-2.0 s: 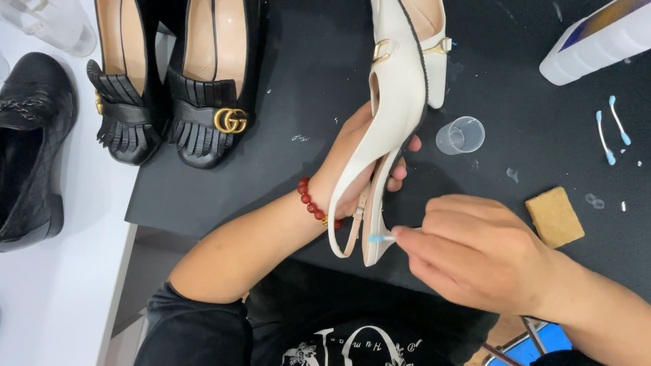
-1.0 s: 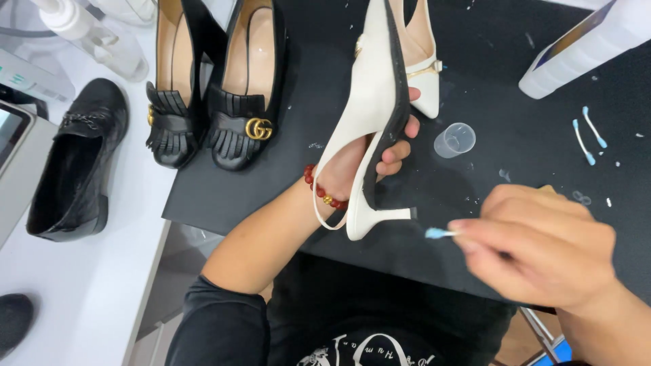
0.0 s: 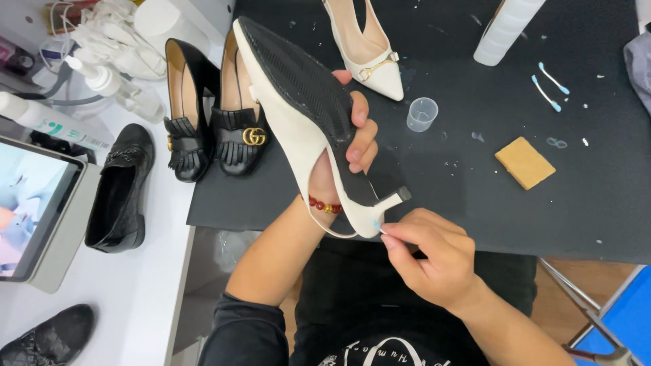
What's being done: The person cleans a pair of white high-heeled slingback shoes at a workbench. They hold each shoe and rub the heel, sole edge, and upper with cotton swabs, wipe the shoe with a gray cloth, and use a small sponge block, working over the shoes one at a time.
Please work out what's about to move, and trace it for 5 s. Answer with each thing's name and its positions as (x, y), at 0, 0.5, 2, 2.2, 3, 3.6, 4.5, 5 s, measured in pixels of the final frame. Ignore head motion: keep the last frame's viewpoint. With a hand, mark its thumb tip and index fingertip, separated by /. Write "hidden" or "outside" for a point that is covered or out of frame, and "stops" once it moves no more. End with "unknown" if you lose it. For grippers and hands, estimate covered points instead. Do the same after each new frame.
white slingback high-heeled shoe: (305, 127) (284, 141) (321, 117) (328, 130) (322, 181) (269, 174) (250, 167) (222, 189)
blue-tipped cotton swab: (382, 230) (391, 227) (519, 171) stops
gray cloth: (640, 66) (640, 66) hidden hidden (365, 225) (364, 232) (367, 218) (395, 237)
left hand: (326, 104)/(346, 77) (305, 122)/(315, 85) (329, 110)/(335, 97) (332, 127)/(333, 113) (331, 184)/(308, 161) (292, 175)/(275, 151) (270, 163)/(280, 165) (236, 163)/(234, 144)
right hand: (389, 231)/(391, 224) (405, 231)/(405, 228) unknown

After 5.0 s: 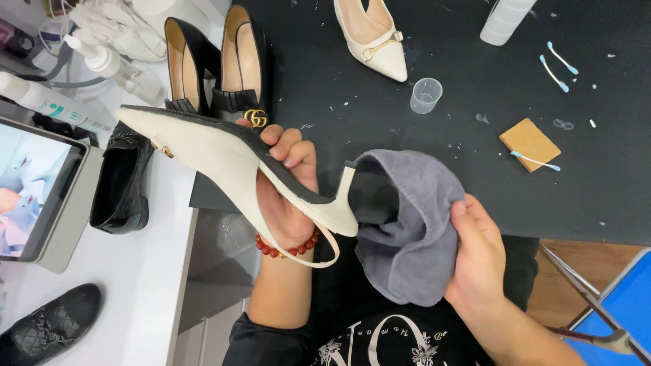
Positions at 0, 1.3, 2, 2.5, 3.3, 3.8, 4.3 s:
white slingback high-heeled shoe: (234, 168) (323, 206) (324, 203) (336, 194) (426, 93) (417, 117) (414, 112)
gray cloth: (409, 224) (404, 227) hidden hidden outside stops
left hand: (248, 142)/(248, 122) (333, 187)/(328, 165) (335, 184)/(375, 197) (352, 168)/(393, 180) (397, 69)/(391, 44) (388, 80)/(402, 80) (393, 87)/(400, 76)
right hand: (456, 209)/(438, 197) (422, 194)/(425, 192) unknown

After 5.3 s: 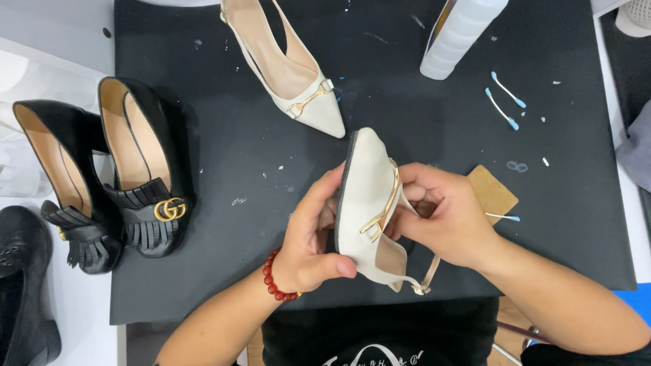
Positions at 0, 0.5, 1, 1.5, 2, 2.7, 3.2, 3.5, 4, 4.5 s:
white slingback high-heeled shoe: (371, 211) (319, 191) (316, 190) (331, 207) (347, 196) (356, 194) (355, 195) (350, 197) stops
blue-tipped cotton swab: (499, 216) (499, 216) (483, 216) (489, 218) (394, 208) (376, 210) (374, 212) (377, 204) stops
left hand: (348, 269)/(347, 167) (279, 231)/(305, 157) (256, 210)/(308, 166) (276, 222)/(317, 156) (306, 186)/(342, 158) (322, 187)/(350, 163) (316, 193)/(349, 164) (310, 198)/(347, 165) (311, 205)/(345, 164) (315, 208)/(345, 165)
right hand: (393, 216)/(379, 185) (485, 178)/(488, 140) (488, 229)/(492, 220) (491, 230)/(499, 232) (391, 210)/(388, 205) (378, 215)/(377, 209) (382, 216)/(380, 209) (382, 218)/(379, 211) stops

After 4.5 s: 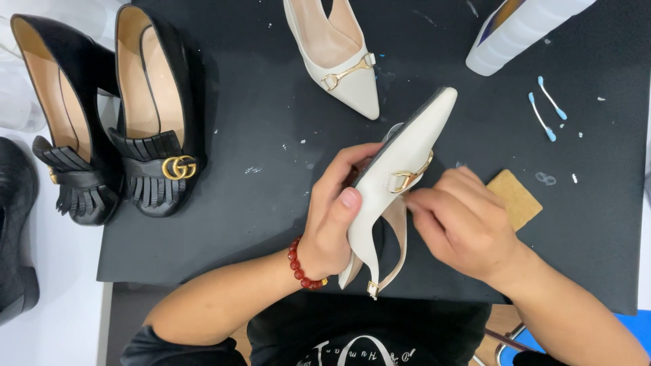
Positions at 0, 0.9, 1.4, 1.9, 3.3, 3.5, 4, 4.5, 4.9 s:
blue-tipped cotton swab: (400, 198) (396, 197) (417, 192) (403, 207) (403, 202) (402, 203) (398, 203) (394, 203) (404, 195)
left hand: (354, 193)/(382, 149) (336, 194)/(365, 143) (363, 218)/(363, 136) (368, 213)/(376, 147) (362, 203)/(370, 147) (364, 205)/(370, 148) (377, 205)/(375, 148) (364, 185)/(370, 139) (360, 187)/(375, 145)
right hand: (406, 211)/(408, 203) (413, 207)/(410, 195) (423, 198)/(429, 191) (418, 212)/(418, 201) (421, 206)/(421, 196) (421, 199)/(421, 189) (419, 194)/(419, 186) (406, 216)/(410, 206) (414, 206)/(419, 197)

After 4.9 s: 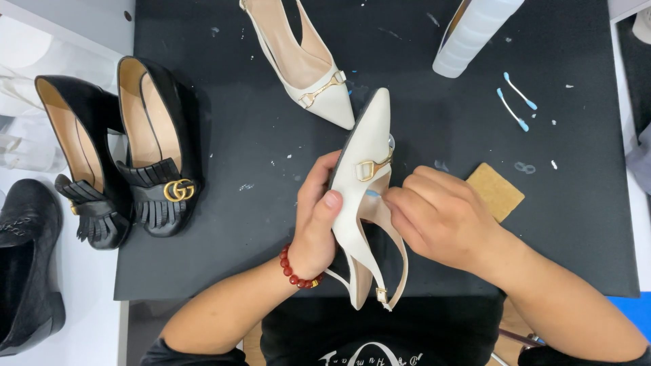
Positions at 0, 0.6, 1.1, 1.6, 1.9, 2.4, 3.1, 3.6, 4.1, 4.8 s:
white slingback high-heeled shoe: (362, 193) (354, 189) (352, 185) (349, 186) (347, 185) (344, 185) (343, 182) (352, 192) stops
blue-tipped cotton swab: (379, 195) (381, 206) (392, 220) (389, 228) (391, 227) (389, 224) (394, 227) (376, 205) (371, 213) (378, 198)
left hand: (333, 191)/(351, 153) (317, 179)/(350, 149) (319, 173)/(346, 148) (312, 164)/(343, 145) (309, 164)/(342, 143) (299, 162)/(339, 143) (307, 166)/(333, 142) (310, 181)/(350, 153) (316, 206)/(349, 156) (319, 217)/(339, 159)
right hand: (391, 205)/(392, 195) (394, 218)/(391, 207) (404, 228)/(404, 221) (401, 229)/(399, 223) (401, 231)/(400, 225) (401, 228)/(401, 221) (404, 236)/(404, 228) (389, 215)/(387, 204) (389, 220)/(383, 208) (390, 211)/(389, 204)

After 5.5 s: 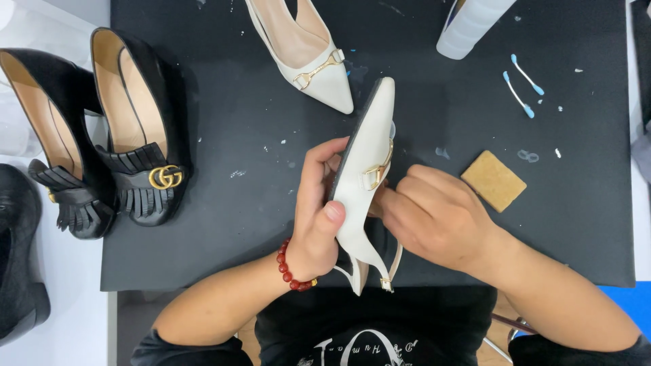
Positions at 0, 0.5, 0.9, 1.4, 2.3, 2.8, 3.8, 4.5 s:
white slingback high-heeled shoe: (364, 185) (359, 183) (318, 175) (264, 230) outside outside (300, 360) (273, 348)
blue-tipped cotton swab: hidden hidden (405, 174) (526, 118) (447, 276) outside (552, 270) (574, 358)
left hand: (339, 206)/(347, 142) (328, 180)/(340, 135) (275, 191)/(305, 123) (139, 294)/(272, 137) outside outside/(361, 359) outside/(325, 260) (184, 312)/(323, 316)
right hand: (388, 200)/(385, 188) (394, 191)/(392, 180) (411, 189)/(412, 181) (508, 129)/(508, 124) outside outside (546, 273)/(552, 277) outside

